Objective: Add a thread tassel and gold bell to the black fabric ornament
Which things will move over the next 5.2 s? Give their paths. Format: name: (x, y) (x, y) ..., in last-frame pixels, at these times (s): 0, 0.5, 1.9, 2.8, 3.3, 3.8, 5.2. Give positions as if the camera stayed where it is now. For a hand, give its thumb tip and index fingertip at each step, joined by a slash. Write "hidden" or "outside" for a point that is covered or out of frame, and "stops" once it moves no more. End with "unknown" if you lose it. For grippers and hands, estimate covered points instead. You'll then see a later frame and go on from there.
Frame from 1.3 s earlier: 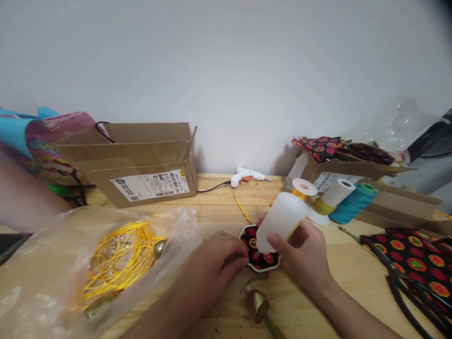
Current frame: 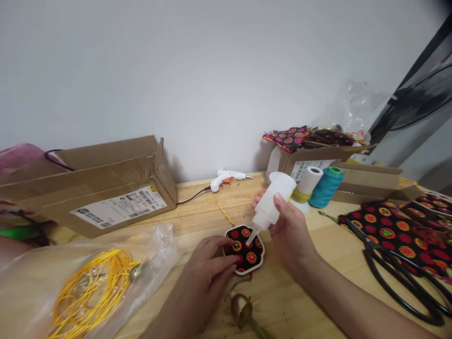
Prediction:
translucent white glue bottle with yellow label: (271, 204) (258, 212) (259, 210) (253, 215) (261, 209) (276, 202) (278, 200)
left hand: (234, 265)/(246, 260) (233, 266)/(243, 262) (233, 266)/(242, 262) (234, 265)/(241, 262) (233, 264)/(241, 263) (234, 275)/(239, 261) (99, 258)/(106, 264)
right hand: (274, 195)/(265, 195) (251, 208)/(253, 205) (246, 220)/(257, 212) (241, 227)/(250, 216) (247, 218)/(258, 211) (261, 207)/(267, 201) (268, 201)/(271, 193)

